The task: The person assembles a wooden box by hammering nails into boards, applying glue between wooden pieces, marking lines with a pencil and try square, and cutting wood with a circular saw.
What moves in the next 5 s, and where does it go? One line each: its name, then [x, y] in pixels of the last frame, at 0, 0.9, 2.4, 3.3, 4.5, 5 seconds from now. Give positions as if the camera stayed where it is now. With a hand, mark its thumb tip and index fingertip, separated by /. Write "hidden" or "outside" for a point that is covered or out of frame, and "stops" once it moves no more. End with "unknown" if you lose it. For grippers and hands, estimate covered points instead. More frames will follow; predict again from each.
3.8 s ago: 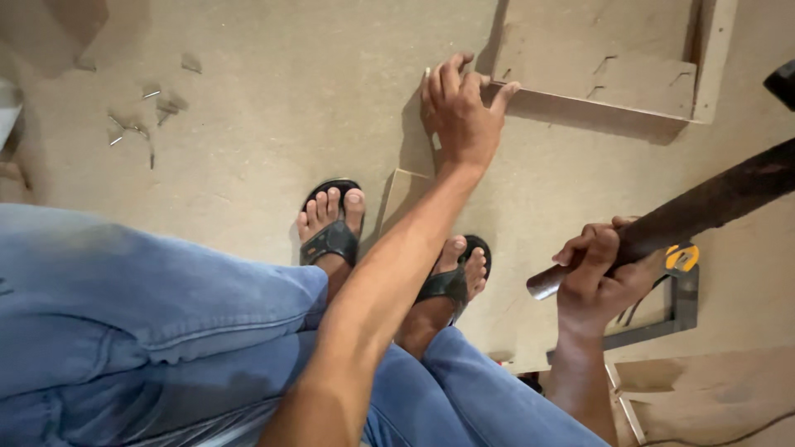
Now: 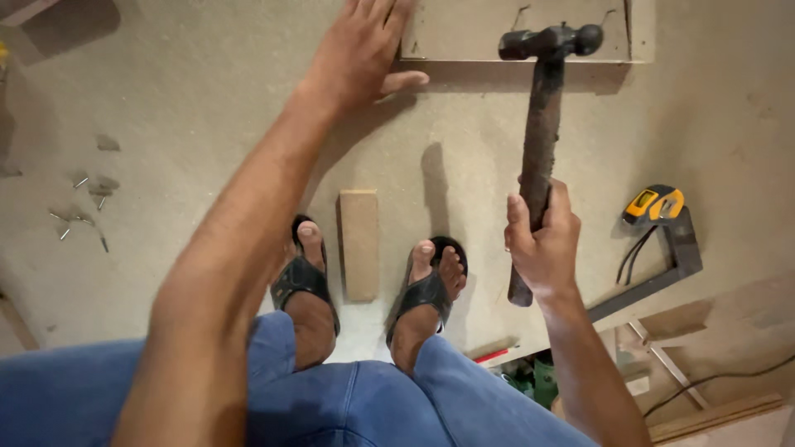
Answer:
ball-peen hammer: [540, 139] [455, 116] [737, 271] [497, 76] [501, 43] [499, 51]
partly assembled wooden box: [522, 22] [510, 1] [510, 1] [510, 1] [510, 1] outside
left hand: [428, 70]/outside [365, 97]/[336, 42] [349, 93]/[330, 38] [347, 80]/[339, 25] outside outside
right hand: [512, 199]/[522, 189] [468, 162]/[480, 148] [538, 220]/[549, 219] [484, 146]/[496, 138] [492, 99]/[516, 64] [488, 103]/[516, 67]

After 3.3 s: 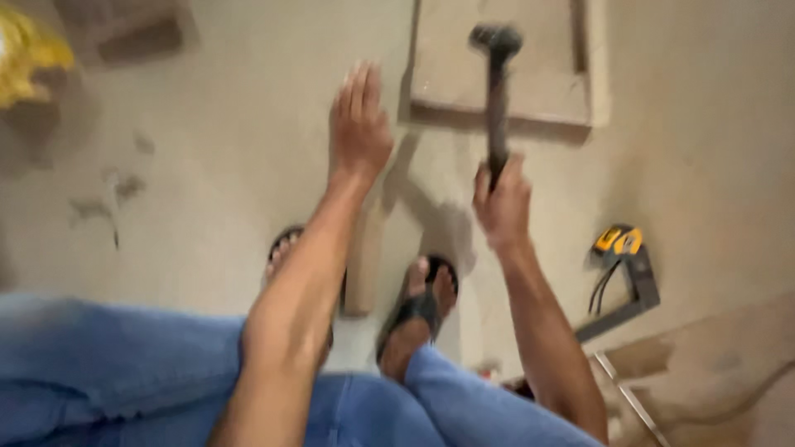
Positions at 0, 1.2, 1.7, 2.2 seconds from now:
ball-peen hammer: [497, 109] [500, 85] [498, 91] [496, 96]
partly assembled wooden box: [509, 56] [509, 56] [535, 38] [525, 61]
left hand: [370, 104]/[369, 58] [425, 36]/[422, 3] [449, 9]/outside unknown
right hand: [483, 167]/[494, 161] [491, 130]/[512, 102] [488, 132]/[511, 105] [487, 135]/[512, 109]

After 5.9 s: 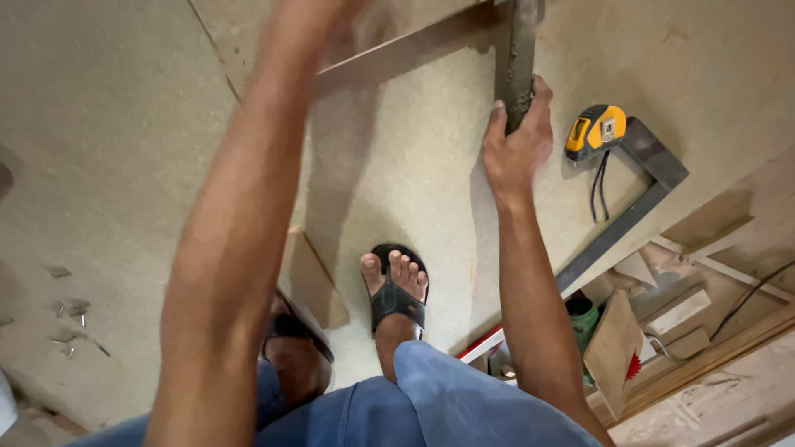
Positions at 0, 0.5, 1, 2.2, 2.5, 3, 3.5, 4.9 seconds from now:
ball-peen hammer: [519, 68] [520, 59] [524, 44] [497, 33] [497, 33] [497, 33] [558, 30] outside
right hand: [501, 106]/[533, 74] [500, 106]/[530, 78] [505, 74]/[574, 41] [381, 44]/outside outside [492, 55]/[548, 9] [534, 76]/[543, 58] [458, 103]/[474, 99]

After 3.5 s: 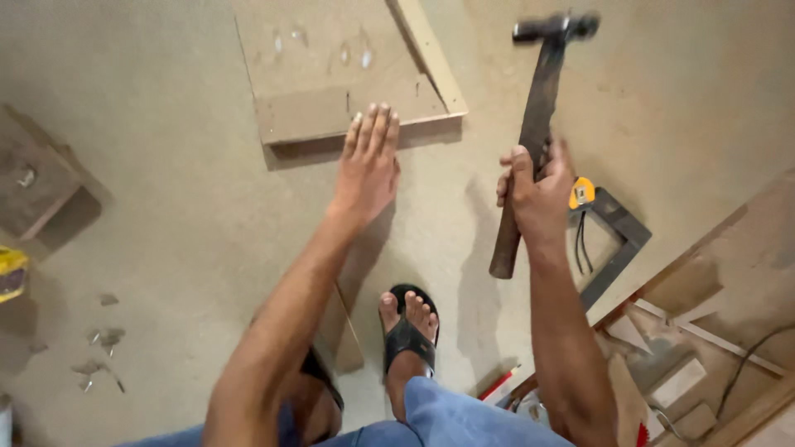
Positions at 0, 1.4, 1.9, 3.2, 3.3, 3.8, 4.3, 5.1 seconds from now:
ball-peen hammer: [535, 124] [484, 104] [528, 154] [464, 90] [463, 103] [413, 124] [441, 93] [395, 108]
partly assembled wooden box: [348, 60] [342, 55] [342, 56] [334, 44] [337, 50] [350, 49] [349, 56] [340, 52]
left hand: [389, 159]/[388, 117] [381, 154]/[387, 109] [378, 151]/[387, 110] [376, 150]/[384, 108] [364, 145]/[369, 103] [336, 153]/[328, 109] [333, 145]/[321, 110] [335, 141]/[320, 113]
right hand: [522, 153]/[527, 142] [467, 174]/[479, 172] [469, 182]/[478, 183] [451, 151]/[463, 152] [454, 150]/[465, 151] [428, 155]/[441, 155] [446, 150]/[458, 148] [414, 157]/[427, 151]

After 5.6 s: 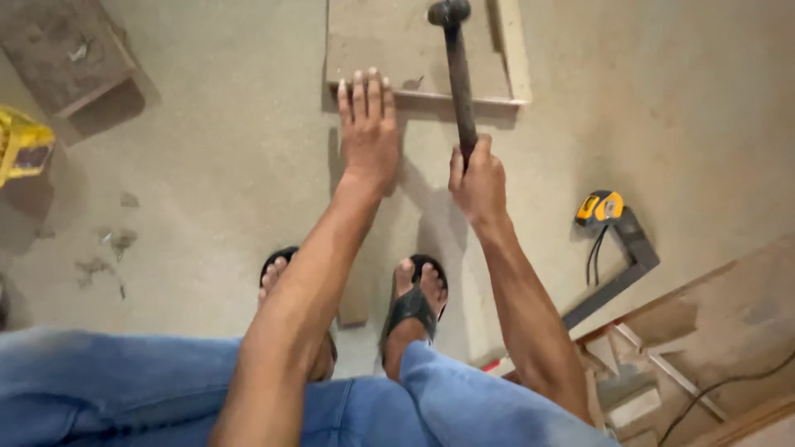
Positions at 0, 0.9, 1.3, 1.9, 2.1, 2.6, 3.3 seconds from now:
ball-peen hammer: [461, 93] [638, 255] [666, 280] [455, 140] [532, 132] [506, 130] [488, 155]
partly assembled wooden box: [422, 37] [424, 25] [424, 33] [422, 42] [421, 52] [412, 66] [418, 75]
right hand: [456, 154]/[470, 152] [491, 195]/[503, 191] [500, 201]/[512, 192] [455, 177]/[466, 178] [489, 191]/[496, 191] [474, 191]/[485, 186] [461, 187]/[469, 184]

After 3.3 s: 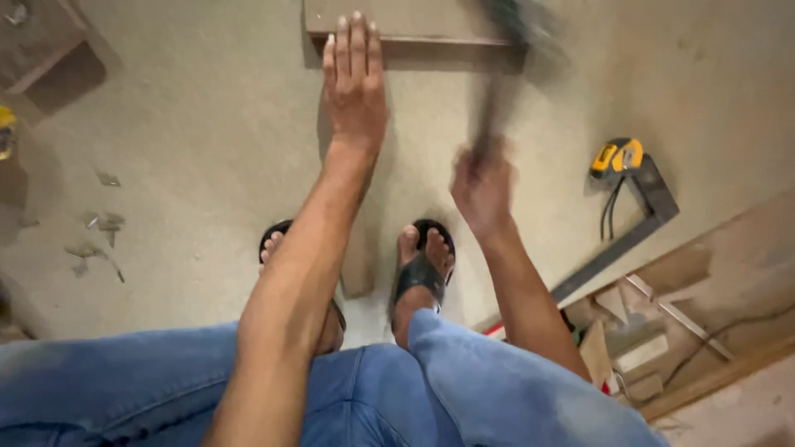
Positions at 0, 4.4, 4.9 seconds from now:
ball-peen hammer: [493, 106] [594, 64] [594, 64]
partly assembled wooden box: [410, 12] [412, 12] outside
right hand: [463, 144]/[472, 140] [495, 74]/[519, 26] [503, 73]/[553, 33]

